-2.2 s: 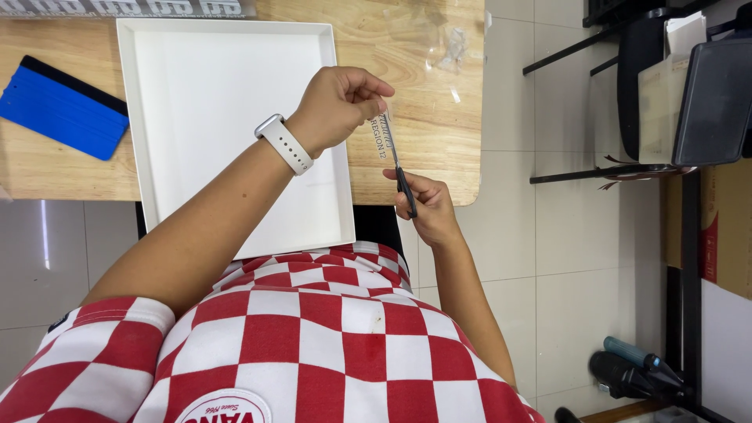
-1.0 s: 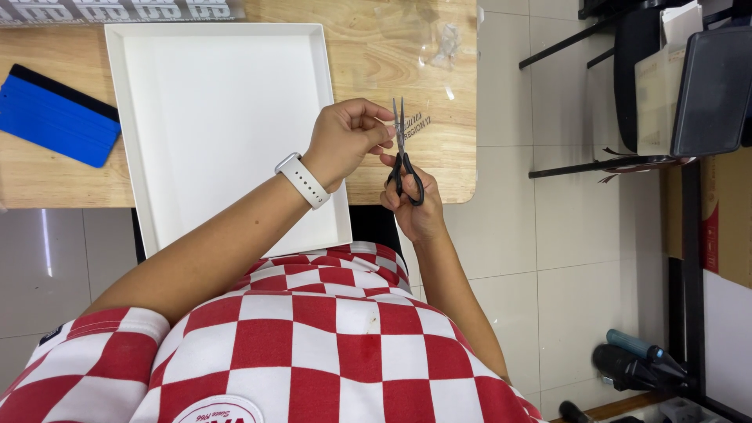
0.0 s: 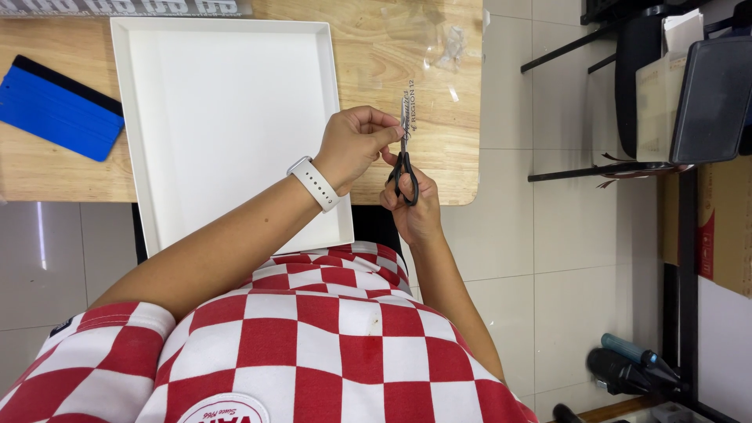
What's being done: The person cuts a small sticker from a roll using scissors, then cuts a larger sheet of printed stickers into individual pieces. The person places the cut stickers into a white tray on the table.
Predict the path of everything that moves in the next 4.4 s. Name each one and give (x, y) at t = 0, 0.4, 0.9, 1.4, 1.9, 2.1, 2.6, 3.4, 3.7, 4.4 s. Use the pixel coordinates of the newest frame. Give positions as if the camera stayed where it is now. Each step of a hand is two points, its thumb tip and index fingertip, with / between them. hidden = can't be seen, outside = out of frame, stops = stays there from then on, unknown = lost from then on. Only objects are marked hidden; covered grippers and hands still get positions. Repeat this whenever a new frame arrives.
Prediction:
black-handled scissors: (404, 153) (406, 155) (411, 157) (418, 155) (414, 156) (415, 156) (428, 145) (434, 124) (407, 135) (392, 138)
small clear 'Treasures of Region 12' sticker: (409, 109) (415, 111) (423, 123) (415, 131) (418, 141) (418, 142) (409, 137) (389, 140) (374, 120) (258, 79)
left hand: (400, 135)/(400, 128) (401, 136)/(402, 127) (396, 130)/(401, 121) (392, 127)/(396, 111) (398, 129)/(395, 113) (401, 128)/(394, 112) (392, 126)/(392, 104) (387, 135)/(386, 127) (378, 105)/(379, 106) (253, 75)/(251, 86)
right hand: (401, 168)/(384, 152) (402, 170)/(388, 154) (406, 177)/(395, 162) (421, 173)/(404, 160) (418, 183)/(399, 162) (418, 183)/(399, 160) (429, 164)/(406, 152) (394, 128)/(414, 118) (384, 148)/(395, 135) outside

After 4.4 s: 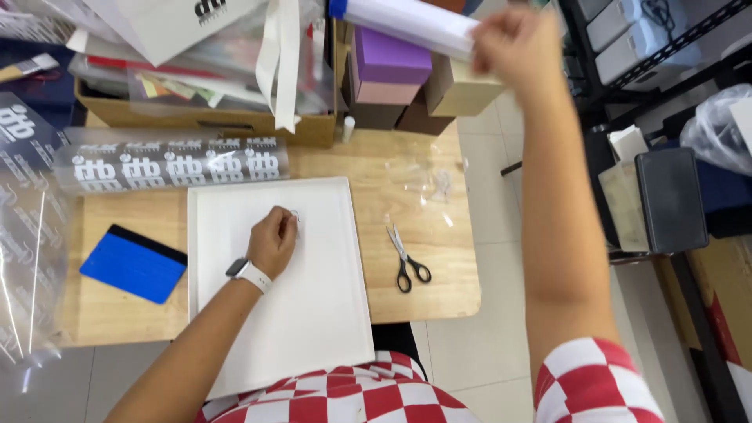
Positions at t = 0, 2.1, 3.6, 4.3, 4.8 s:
black-handled scissors: (405, 258) (405, 258) (405, 258) (408, 260) (411, 275)
small clear 'Treasures of Region 12' sticker: (295, 221) (294, 215) (297, 213) (365, 258) (389, 257)
white tube lamp with blue ends: (417, 24) (450, 28) (450, 28) hidden hidden
left hand: (292, 219)/(289, 227) (292, 217)/(288, 226) (294, 214)/(291, 216) (364, 255)/(365, 254) (389, 250)/(392, 253)
right hand: (475, 31)/(474, 42) outside unknown

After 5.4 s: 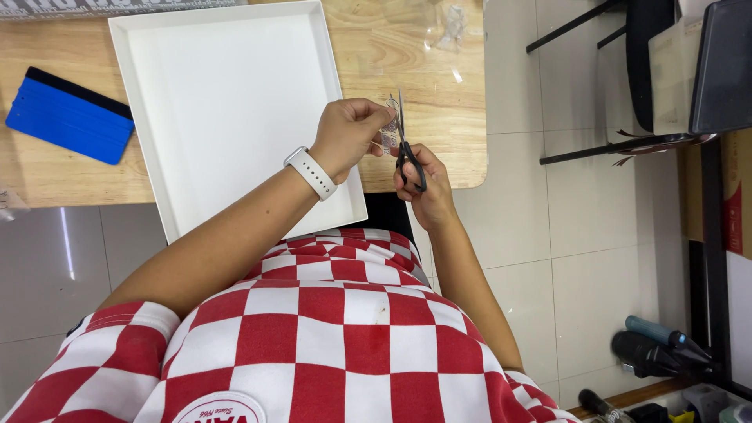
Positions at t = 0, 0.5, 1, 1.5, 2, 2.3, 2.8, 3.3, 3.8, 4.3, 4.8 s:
black-handled scissors: (404, 143) (408, 140) (407, 139) (413, 139) (416, 137) (418, 139) (424, 138) (428, 139) (432, 137) (412, 130) (379, 130)
small clear 'Treasures of Region 12' sticker: (390, 123) (395, 124) (394, 124) (394, 125) (396, 125) (391, 124) (392, 120) (390, 118) (387, 114) (327, 92) (281, 97)
left hand: (394, 112)/(398, 119) (397, 112)/(401, 118) (398, 110)/(401, 116) (398, 105)/(403, 108) (403, 105)/(407, 110) (405, 104)/(406, 111) (412, 99)/(404, 112) (410, 104)/(406, 113) (410, 102)/(406, 110) (331, 84)/(336, 69) (247, 103)/(241, 82)
right hand: (404, 162)/(396, 154) (408, 160)/(399, 152) (401, 157)/(399, 148) (406, 158)/(402, 148) (407, 157)/(404, 146) (414, 163)/(410, 152) (421, 162)/(414, 151) (426, 165)/(418, 152) (431, 160)/(422, 150) (415, 156)/(416, 139) (342, 161)/(348, 135)

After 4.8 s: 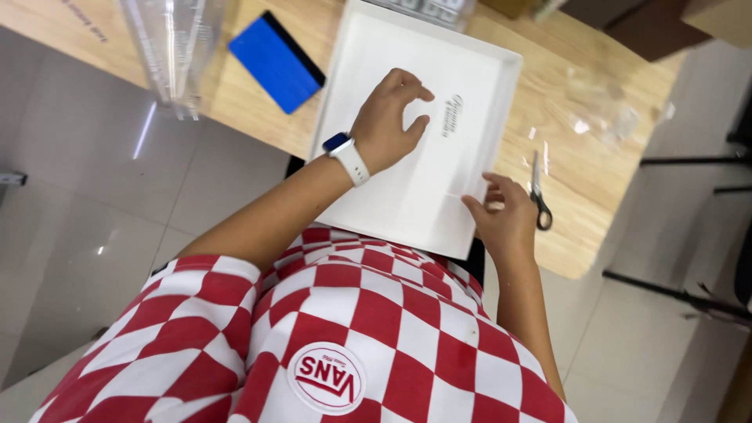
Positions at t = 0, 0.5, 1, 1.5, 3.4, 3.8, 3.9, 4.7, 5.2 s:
small clear 'Tatak Rehiyon Dose' sticker strip: (85, 20) (85, 20) (71, 30) hidden (379, 96) (379, 96) (379, 96) (379, 96) hidden
large clear printed sticker sheet: (176, 49) (176, 49) (176, 49) (176, 49) hidden (361, 57) (334, 39) (269, 3) (215, 111)
left hand: (423, 115)/(429, 97) (123, 80)/(114, 72) (98, 53)/(77, 72) (211, 63)/(198, 54) unknown
right hand: (469, 198)/(485, 178) (482, 198)/(482, 201) (591, 141)/(581, 144) (586, 127)/(578, 133) (517, 195)/(527, 178) (553, 137)/(592, 37) (538, 99)/(543, 45) (531, 20)/outside outside

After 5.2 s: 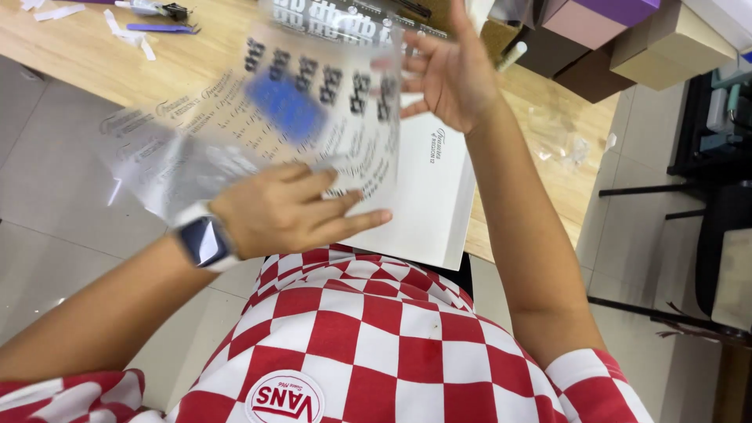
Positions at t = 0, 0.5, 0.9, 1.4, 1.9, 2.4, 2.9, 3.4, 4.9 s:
black-handled scissors: (512, 207) (512, 207) (512, 207) (517, 215) (520, 220) (554, 229) (634, 144) (591, 56) (482, 150)
large clear printed sticker sheet: (264, 129) (301, 149) (292, 134) (322, 109) (408, 106) (384, 123) (493, 138) (332, 61) (369, 84)
left hand: (343, 201)/(381, 215) (287, 239)/(266, 217) (242, 204)/(248, 196) (236, 116)/(242, 109) (309, 55)/(317, 58) (291, 81)/(284, 72) (394, 156)/(414, 153) (400, 151)/(371, 83) (388, 192)/(375, 133)
right hand: (458, 10)/(383, 39) (409, 172)/(392, 145) (412, 174)/(401, 139) (499, 161)/(487, 145) (512, 240)/(518, 228) (545, 245)/(527, 227) (559, 154)/(607, 126) (530, 73)/(546, 30) (453, 160)/(456, 157)

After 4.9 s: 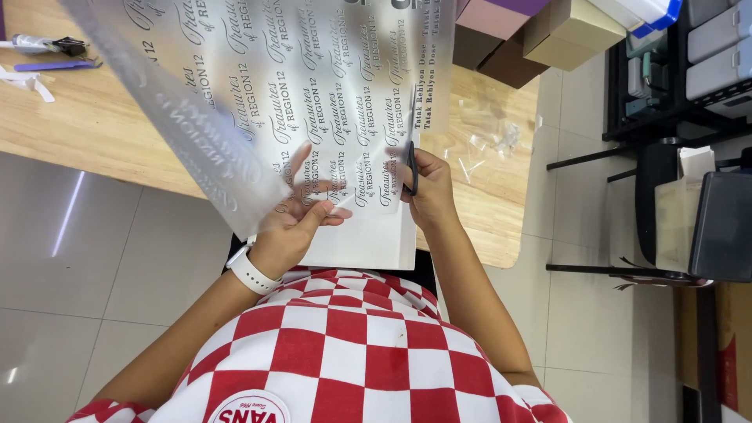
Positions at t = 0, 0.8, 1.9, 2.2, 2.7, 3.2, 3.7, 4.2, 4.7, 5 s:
black-handled scissors: (411, 150) (440, 181) (434, 152) (435, 150) (431, 229) (443, 163) (444, 145) (449, 145) stops
large clear printed sticker sheet: (288, 100) (304, 106) (341, 114) (345, 117) (332, 100) (369, 116) (359, 109) (353, 118) stops
left hand: (328, 206)/(304, 148) (319, 198)/(318, 163) (348, 218)/(351, 229) (337, 223)/(349, 232) (324, 201)/(331, 195) (339, 221)/(343, 227) (342, 228)/(336, 167) (350, 234)/(341, 173) stops
right hand: (388, 163)/(391, 160) (440, 196)/(422, 196) (422, 154)/(427, 173) (420, 154)/(418, 170) (425, 241)/(421, 239) (454, 156)/(420, 178) (446, 150)/(427, 165) (450, 145)/(419, 151) (442, 148)/(424, 153) (441, 145)/(427, 153)

